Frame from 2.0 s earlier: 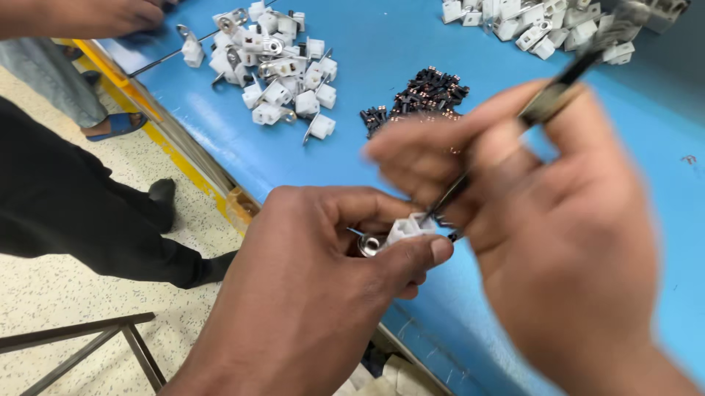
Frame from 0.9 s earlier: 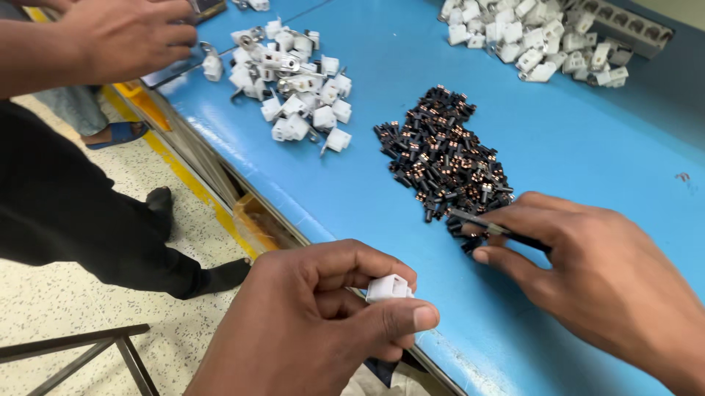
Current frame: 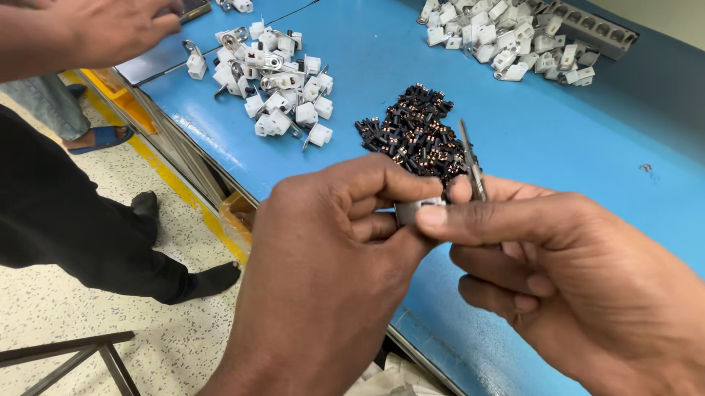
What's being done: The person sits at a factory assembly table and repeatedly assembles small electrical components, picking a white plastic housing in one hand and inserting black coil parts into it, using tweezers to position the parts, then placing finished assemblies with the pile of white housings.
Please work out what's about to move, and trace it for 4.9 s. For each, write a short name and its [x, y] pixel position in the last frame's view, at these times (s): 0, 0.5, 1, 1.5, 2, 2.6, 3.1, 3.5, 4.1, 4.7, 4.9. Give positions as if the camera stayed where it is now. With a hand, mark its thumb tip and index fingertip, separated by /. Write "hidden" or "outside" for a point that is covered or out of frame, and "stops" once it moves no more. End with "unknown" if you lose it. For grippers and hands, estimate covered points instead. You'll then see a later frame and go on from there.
black metal tweezers: [475, 176] [540, 119] [566, 154] [606, 79] [477, 229] [409, 130] [425, 137] [519, 141] [505, 121] [542, 102] [596, 139]
white housing with metal tab: [419, 211] [424, 229] [424, 221] [316, 129] [315, 127] [315, 127] [315, 127] [315, 127] [315, 127] [315, 127] hidden
white housing with metal tab: hidden hidden hidden [582, 80] [432, 266] [341, 275] [363, 262] [410, 179] [433, 174] [445, 208] [461, 189]
black insert with copper contacts: hidden hidden hidden hidden hidden hidden [401, 162] hidden hidden [449, 202] hidden
left hand: [440, 218]/[441, 204] [454, 253]/[435, 242] [444, 238]/[433, 231] [323, 145]/[305, 134] [447, 283]/[442, 246] [373, 290]/[350, 271] [391, 284]/[356, 274] [441, 187]/[399, 199] [459, 185]/[420, 185] [477, 231]/[411, 218] [505, 222]/[444, 214]
right hand: [461, 221]/[504, 234] [566, 110]/[536, 100] [589, 151]/[576, 143] [578, 94]/[598, 77] [465, 256]/[486, 273] [402, 181]/[423, 163] [409, 172]/[423, 167] [449, 144]/[439, 154] [458, 150]/[460, 167] [556, 75]/[503, 78] [538, 61]/[472, 66]

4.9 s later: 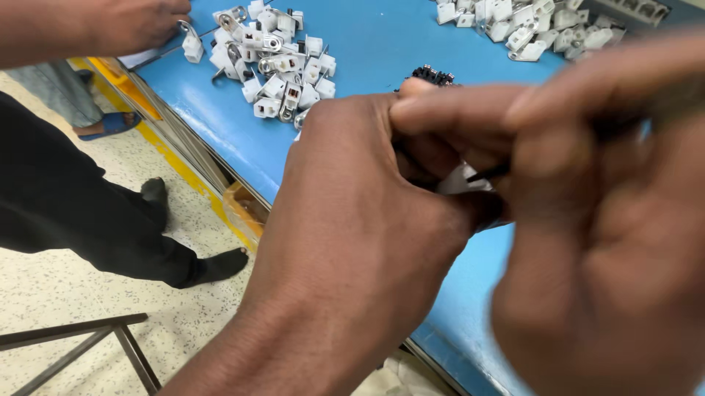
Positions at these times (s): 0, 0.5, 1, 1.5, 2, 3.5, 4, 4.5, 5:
black metal tweezers: [611, 129] [498, 197] [464, 217] [416, 163] [386, 142] [551, 131] [547, 67] [558, 71] [635, 63]
white housing with metal tab: [463, 180] [373, 140] [321, 116] stops
white housing with metal tab: hidden [583, 63] [411, 243] [315, 237] [348, 208] [416, 173] [428, 167] [447, 196] [403, 186]
black insert with copper contacts: hidden hidden hidden hidden hidden hidden [445, 157] [453, 189] hidden
left hand: [509, 216]/[445, 206] [324, 116]/[309, 86] [433, 261]/[424, 230] [359, 241]/[356, 232] [388, 218]/[385, 199] [446, 182]/[447, 179] [465, 181]/[459, 169] [487, 225]/[460, 222] [403, 204]/[384, 199]
right hand: [547, 38]/[474, 44] [575, 71]/[600, 71] [461, 254]/[468, 271] [395, 200]/[409, 175] [388, 186]/[401, 167] [460, 156]/[479, 168] [469, 134]/[473, 126] [573, 20]/[534, 18] [611, 73]/[607, 55]

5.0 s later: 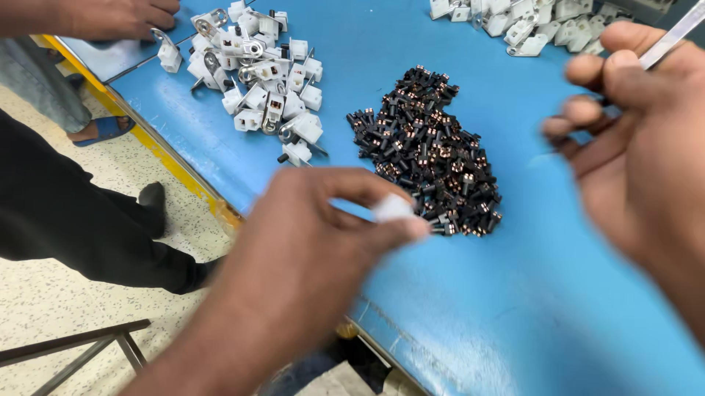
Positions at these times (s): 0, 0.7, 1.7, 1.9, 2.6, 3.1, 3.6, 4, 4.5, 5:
black metal tweezers: [644, 63] [466, 201] [543, 180] [522, 157] [449, 194] [528, 116] [559, 143] [618, 102] [647, 49] [470, 211]
white housing with metal tab: [393, 209] [277, 189] stops
white housing with metal tab: hidden [393, 231] [413, 247] [424, 247] [417, 297] [401, 246] [421, 231] [482, 185] [327, 161] [327, 161]
white housing with metal tab: hidden hidden hidden hidden hidden hidden hidden hidden [608, 55] [400, 290]
black insert with copper contacts: hidden hidden [452, 236] [449, 236] [438, 235] [427, 235] [440, 225] hidden hidden hidden
left hand: [394, 223]/[376, 216] [426, 240]/[409, 225] [437, 272]/[412, 269] [437, 275]/[431, 253] [437, 315]/[438, 284] [428, 276]/[405, 237] [439, 256]/[421, 245] [504, 203]/[491, 202] [315, 103]/[294, 72] [392, 308]/[382, 280]
right hand: [618, 73]/[613, 53] [422, 245]/[411, 225] [489, 259]/[510, 226] [465, 256]/[492, 226] [454, 318]/[495, 244] [613, 70]/[557, 71] [507, 157]/[492, 142] [618, 98]/[588, 106] [585, 51]/[593, 47] [432, 235]/[454, 251]

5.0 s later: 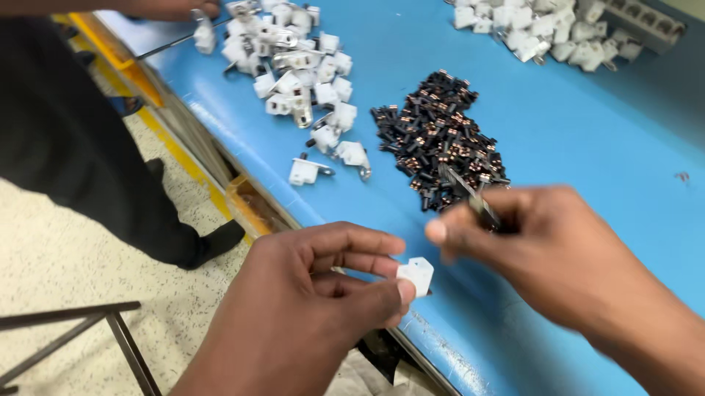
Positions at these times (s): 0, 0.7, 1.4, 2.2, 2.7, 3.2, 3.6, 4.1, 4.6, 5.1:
black metal tweezers: [483, 209] [503, 153] [641, 156] [652, 106] [621, 85] [600, 40] [481, 193] [433, 168] [469, 208] [442, 207]
white housing with metal tab: [414, 276] [398, 236] [494, 152] [498, 189] [400, 175] hidden hidden hidden hidden hidden
white housing with metal tab: hidden hidden hidden hidden hidden [554, 59] [366, 232] [329, 269] [326, 240] [309, 263]
black insert with copper contacts: hidden [431, 168] [514, 141] [518, 183] hidden hidden hidden hidden hidden hidden
black insert with copper contacts: hidden hidden hidden hidden hidden hidden hidden hidden [396, 219] [380, 235]
left hand: [408, 291]/[395, 267] [419, 265]/[400, 255] [516, 173]/[483, 157] [511, 216]/[480, 226] [403, 197]/[392, 191] [386, 112]/[392, 79] [434, 248]/[403, 232] [379, 261]/[373, 291] [374, 221]/[380, 226] [341, 250]/[354, 246]
right hand: [445, 229]/[464, 247] [448, 169]/[444, 164] [583, 144]/[551, 148] outside/[587, 35] [619, 40]/[613, 32] [553, 71]/[565, 70] [445, 214]/[447, 235] [430, 206]/[440, 186] [423, 228]/[421, 228] [410, 223]/[414, 211]

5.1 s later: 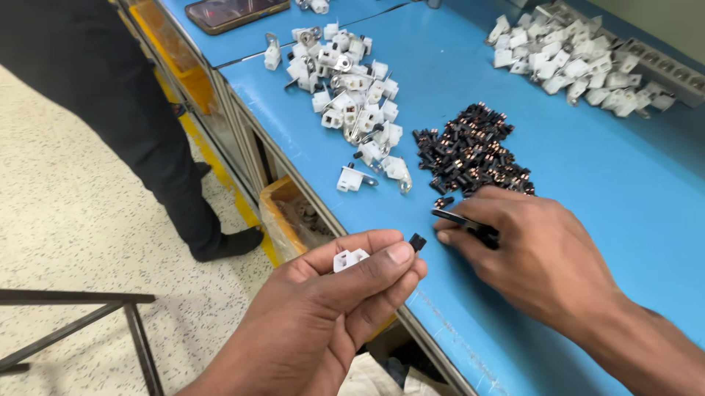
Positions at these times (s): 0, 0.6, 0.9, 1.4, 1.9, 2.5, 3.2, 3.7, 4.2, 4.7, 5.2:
black metal tweezers: [474, 225] [467, 202] [554, 187] [525, 211] [547, 234] [544, 215] [597, 154] [644, 155] [666, 132] [658, 182] [459, 189]
white housing with metal tab: [350, 261] [362, 258] [359, 238] [361, 240] [391, 238] [420, 241] [458, 248] [474, 251] [385, 170] [396, 164] [409, 158]
white housing with metal tab: hidden hidden hidden hidden hidden hidden hidden hidden hidden [590, 177] [396, 268]
black insert with copper contacts: [418, 242] [428, 240] [432, 223] [429, 238] hidden hidden [465, 242] [480, 243] hidden hidden hidden
left hand: [382, 251]/[391, 251] [401, 246]/[413, 247] [404, 238]/[418, 229] [417, 243]/[426, 243] [429, 251]/[424, 236] [444, 245]/[467, 224] [501, 270]/[506, 280] [515, 275]/[516, 276] [397, 191]/[359, 183] [494, 210]/[474, 177] [419, 286]/[401, 270]
right hand: [442, 237]/[446, 227] [452, 225]/[460, 214] [486, 208]/[478, 205] [445, 236]/[450, 222] [462, 227]/[464, 234] [478, 234]/[488, 234] [649, 114]/[617, 111] [638, 147]/[598, 141] [632, 137]/[637, 137] [621, 209]/[596, 194] [438, 206]/[444, 184]

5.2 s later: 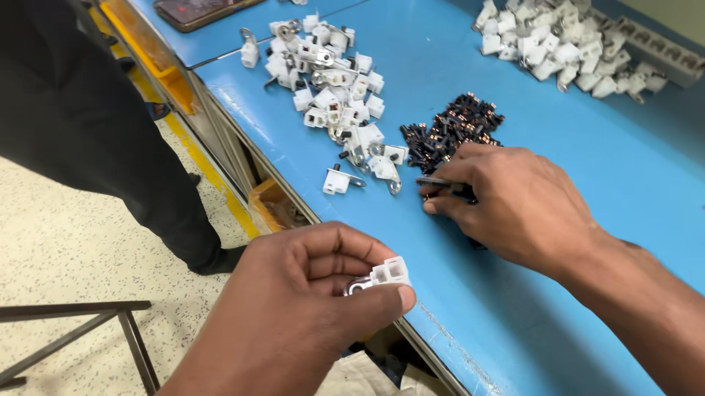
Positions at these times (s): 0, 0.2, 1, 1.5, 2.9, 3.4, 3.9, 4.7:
black metal tweezers: [449, 185] [502, 153] [623, 144] [584, 174] [444, 148] [562, 162] [510, 222] [672, 144]
white housing with metal tab: [387, 274] [404, 253] [441, 243] [454, 274] hidden hidden hidden hidden
white housing with metal tab: hidden hidden hidden hidden [373, 257] [418, 226] [437, 232] [496, 234]
black insert with copper contacts: [426, 199] [430, 179] [457, 239] hidden hidden hidden hidden hidden
black insert with copper contacts: hidden hidden hidden hidden hidden [470, 165] [456, 228] hidden
left hand: [410, 293]/[392, 275] [423, 280]/[407, 273] [458, 273]/[428, 256] [476, 295]/[467, 275] [406, 271]/[385, 262] [454, 245]/[426, 223] [464, 249]/[451, 233] [531, 256]/[505, 234]
right hand: [429, 203]/[434, 180] [464, 186]/[468, 176] [669, 92]/[634, 83] [566, 164]/[554, 158] [430, 186]/[445, 176] [500, 154]/[475, 158] [491, 225]/[477, 233] [684, 84]/[616, 99]

